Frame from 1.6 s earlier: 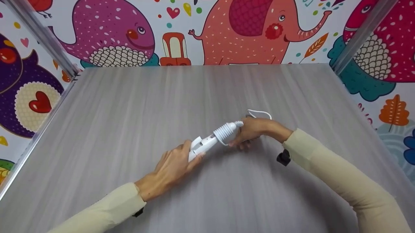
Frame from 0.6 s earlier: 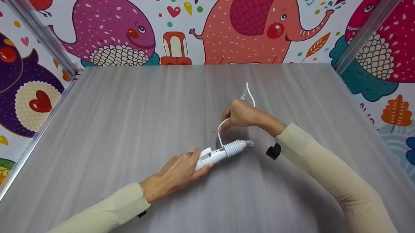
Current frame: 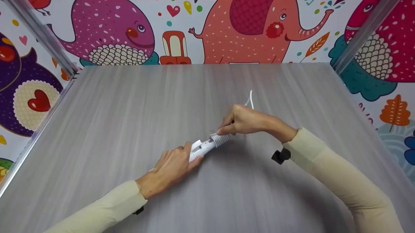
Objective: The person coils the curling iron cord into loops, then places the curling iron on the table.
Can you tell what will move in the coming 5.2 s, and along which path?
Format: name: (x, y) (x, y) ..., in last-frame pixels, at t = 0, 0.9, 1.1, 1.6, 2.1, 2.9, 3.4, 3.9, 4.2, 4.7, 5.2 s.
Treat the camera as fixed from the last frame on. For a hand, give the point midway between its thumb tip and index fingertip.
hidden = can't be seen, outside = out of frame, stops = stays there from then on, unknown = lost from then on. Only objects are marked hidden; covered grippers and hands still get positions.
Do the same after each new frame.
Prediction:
white curling iron with cord: (202, 149) (198, 138) (201, 137) (205, 144) (212, 153) (208, 157) (202, 152) (200, 146) (199, 142) (202, 143) (208, 152)
left hand: (195, 156) (191, 149) (194, 148) (199, 153) (204, 161) (202, 163) (196, 158) (195, 153) (193, 151) (196, 153) (202, 161)
right hand: (218, 138) (231, 146) (231, 145) (230, 147) (231, 142) (219, 144) (222, 149) (230, 151) (232, 150) (234, 147) (237, 142)

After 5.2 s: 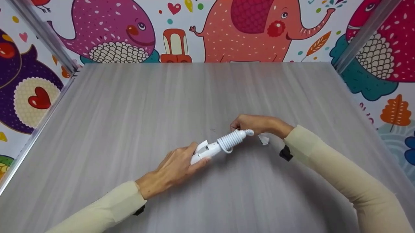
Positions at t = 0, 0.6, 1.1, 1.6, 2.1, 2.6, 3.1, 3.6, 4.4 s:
white curling iron with cord: (207, 150) (212, 159) (211, 160) (203, 151) (201, 147) (200, 143) (202, 143) (208, 150) (213, 164)
left hand: (202, 159) (206, 166) (207, 166) (199, 157) (197, 153) (196, 150) (198, 151) (203, 158) (209, 171)
right hand: (237, 141) (227, 146) (221, 146) (222, 148) (226, 156) (223, 159) (223, 164) (230, 163) (225, 155)

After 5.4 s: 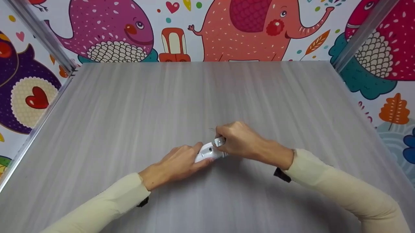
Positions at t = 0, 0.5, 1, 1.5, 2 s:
white curling iron with cord: (209, 153) (206, 150) (205, 147) (208, 142) (208, 129)
left hand: (206, 160) (201, 159) (200, 154) (204, 149) (205, 134)
right hand: (218, 146) (211, 157) (210, 156) (217, 141) (219, 132)

